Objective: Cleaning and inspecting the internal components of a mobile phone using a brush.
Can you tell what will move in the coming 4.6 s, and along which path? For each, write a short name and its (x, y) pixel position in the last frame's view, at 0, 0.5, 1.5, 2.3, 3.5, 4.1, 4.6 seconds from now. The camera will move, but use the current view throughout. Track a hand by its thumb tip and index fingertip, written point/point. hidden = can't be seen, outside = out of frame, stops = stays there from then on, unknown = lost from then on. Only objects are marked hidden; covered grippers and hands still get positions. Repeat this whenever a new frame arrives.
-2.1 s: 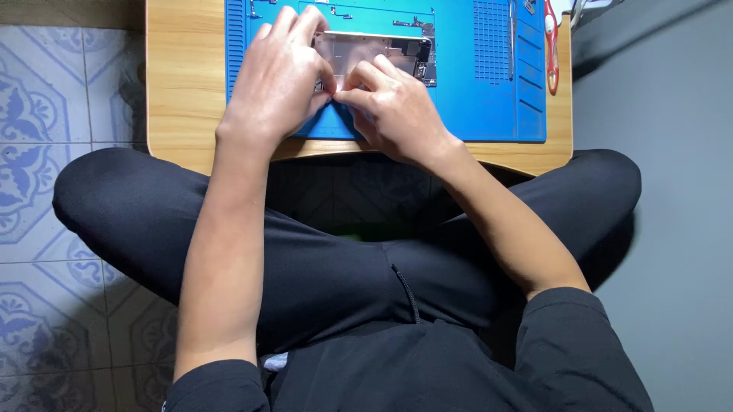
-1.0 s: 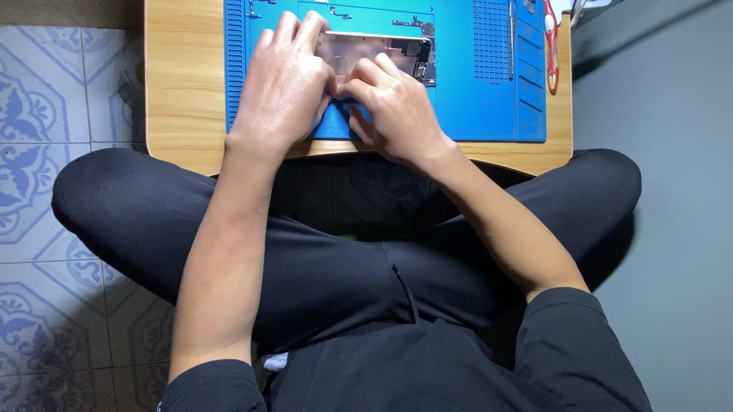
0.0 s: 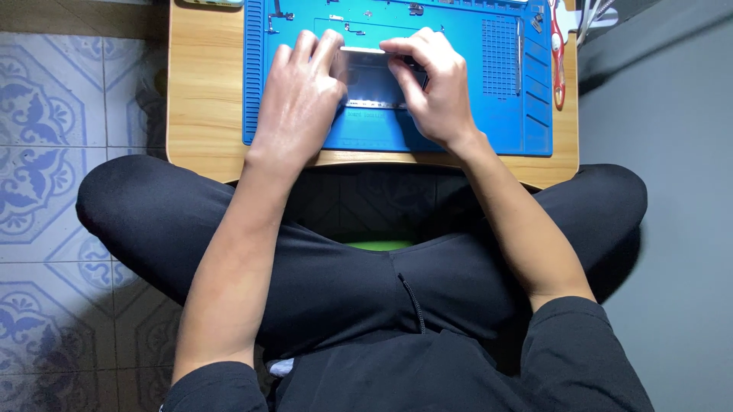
curved metal tweezers: (520, 56) (520, 56) (520, 56) (520, 56) (514, 50) (456, 72) (389, 98)
left hand: (334, 86)/(330, 78) (331, 83)/(323, 89) (331, 84)/(326, 91) (330, 85)/(327, 89) (324, 89)/(327, 88) (328, 90)/(336, 90) (325, 91)/(331, 95)
right hand: (392, 67)/(382, 48) (377, 92)/(369, 87) (372, 116)/(355, 95) (375, 117)/(356, 95) (509, 48)/(520, 59) (456, 77)/(449, 56) (385, 101)/(374, 89)

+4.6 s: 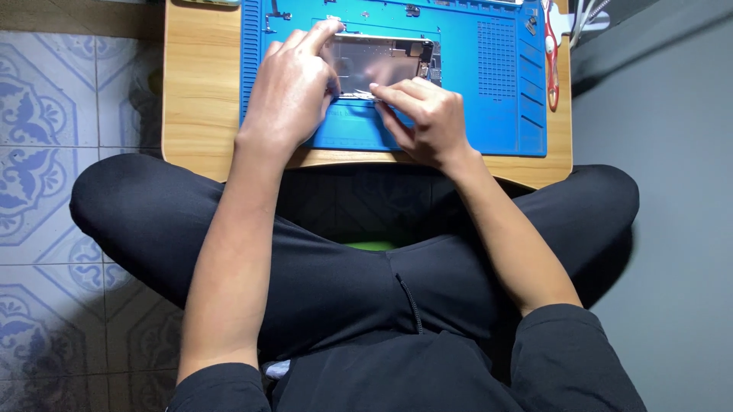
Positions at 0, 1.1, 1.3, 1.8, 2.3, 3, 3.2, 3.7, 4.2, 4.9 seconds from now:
left hand: (322, 90)/(329, 94) (325, 90)/(330, 93) (326, 91)/(331, 93) (328, 90)/(331, 93) (327, 89)/(333, 91) (330, 79)/(324, 83) (329, 78)/(325, 86) (328, 80)/(323, 84) (327, 79)/(325, 78) (345, 84)/(344, 83)

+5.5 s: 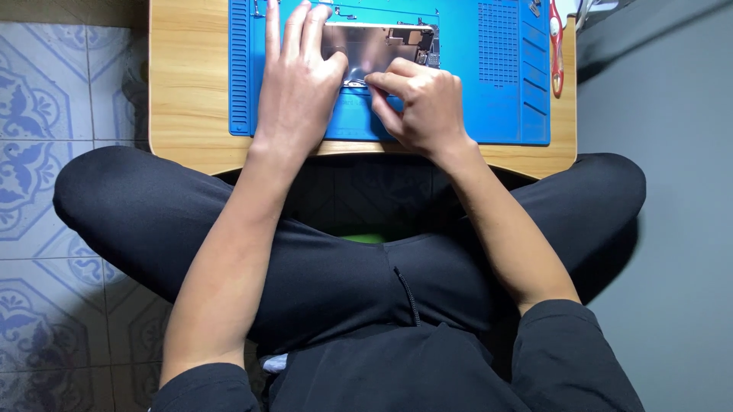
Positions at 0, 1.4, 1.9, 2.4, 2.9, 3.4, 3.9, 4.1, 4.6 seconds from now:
left hand: (336, 66)/(332, 66) (325, 59)/(326, 58) (321, 61)/(326, 59) (331, 65)/(333, 69) stops

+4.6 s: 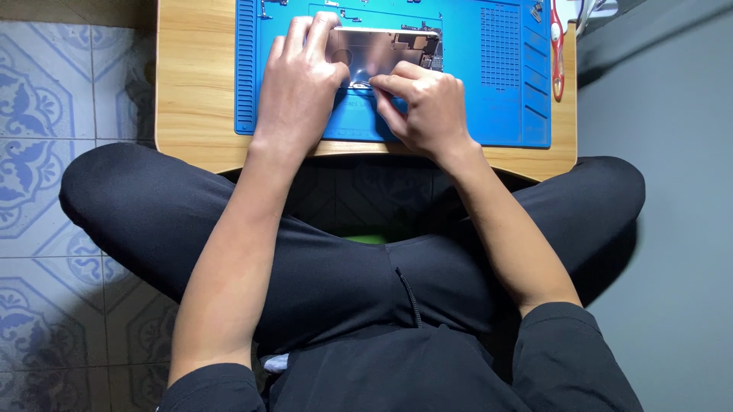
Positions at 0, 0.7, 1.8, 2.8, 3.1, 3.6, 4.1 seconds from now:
curved metal tweezers: (384, 88) (385, 87) hidden (380, 103) (377, 102) stops
left hand: (334, 68)/(331, 78) (334, 73)/(335, 78) (336, 74)/(332, 73) (331, 77)/(334, 76) (333, 78)/(338, 76) (323, 76)/(328, 79) (316, 73)/(333, 69)
right hand: (381, 88)/(374, 82) (382, 87)/(375, 81) (390, 87)/(388, 75) (369, 104)/(357, 85) stops

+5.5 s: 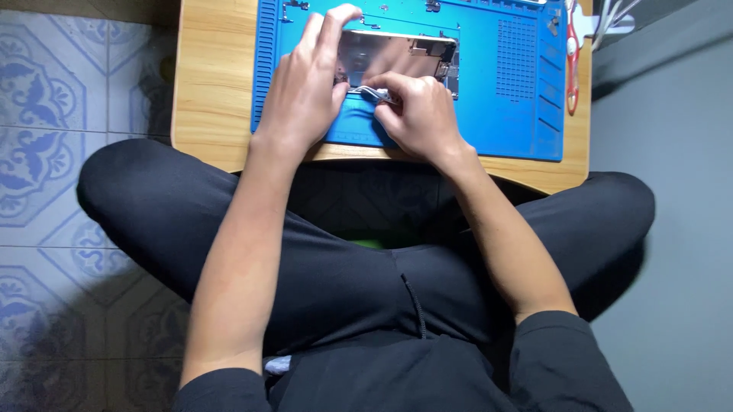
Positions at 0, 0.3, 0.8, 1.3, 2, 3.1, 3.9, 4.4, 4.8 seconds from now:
curved metal tweezers: (387, 100) (386, 98) (385, 101) (387, 100) (386, 100) (388, 100) (385, 112) (385, 119) (384, 118)
left hand: (334, 84)/(353, 9) (340, 93)/(340, 87) (342, 90)/(341, 83) (343, 85)/(343, 89) stops
right hand: (383, 106)/(372, 87) (384, 107)/(371, 90) (384, 108)/(370, 89) (383, 101)/(384, 94) (384, 100)/(379, 98) (385, 102)/(379, 95) (380, 109)/(378, 90) (371, 125)/(369, 88) (371, 119)/(368, 86)

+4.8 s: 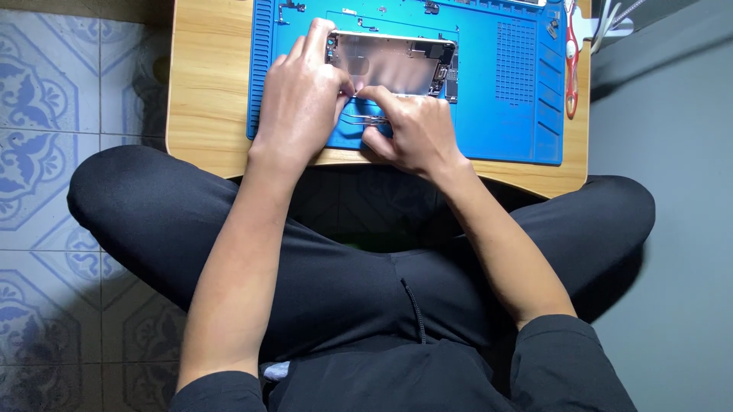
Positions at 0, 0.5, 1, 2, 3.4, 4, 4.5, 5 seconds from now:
curved metal tweezers: (380, 120) (379, 121) (378, 120) (388, 122) (489, 51) (554, 37) (533, 48) (532, 49)
left hand: (342, 91)/(342, 89) (325, 89)/(331, 90) (332, 86)/(333, 84) (338, 87)/(336, 90) stops
right hand: (367, 121)/(363, 88) (368, 123)/(364, 88) (368, 124)/(362, 89) (379, 127)/(368, 97) (488, 78)/(486, 59) (531, 33)/(529, 28) (515, 38)/(513, 41) (514, 40)/(510, 42)

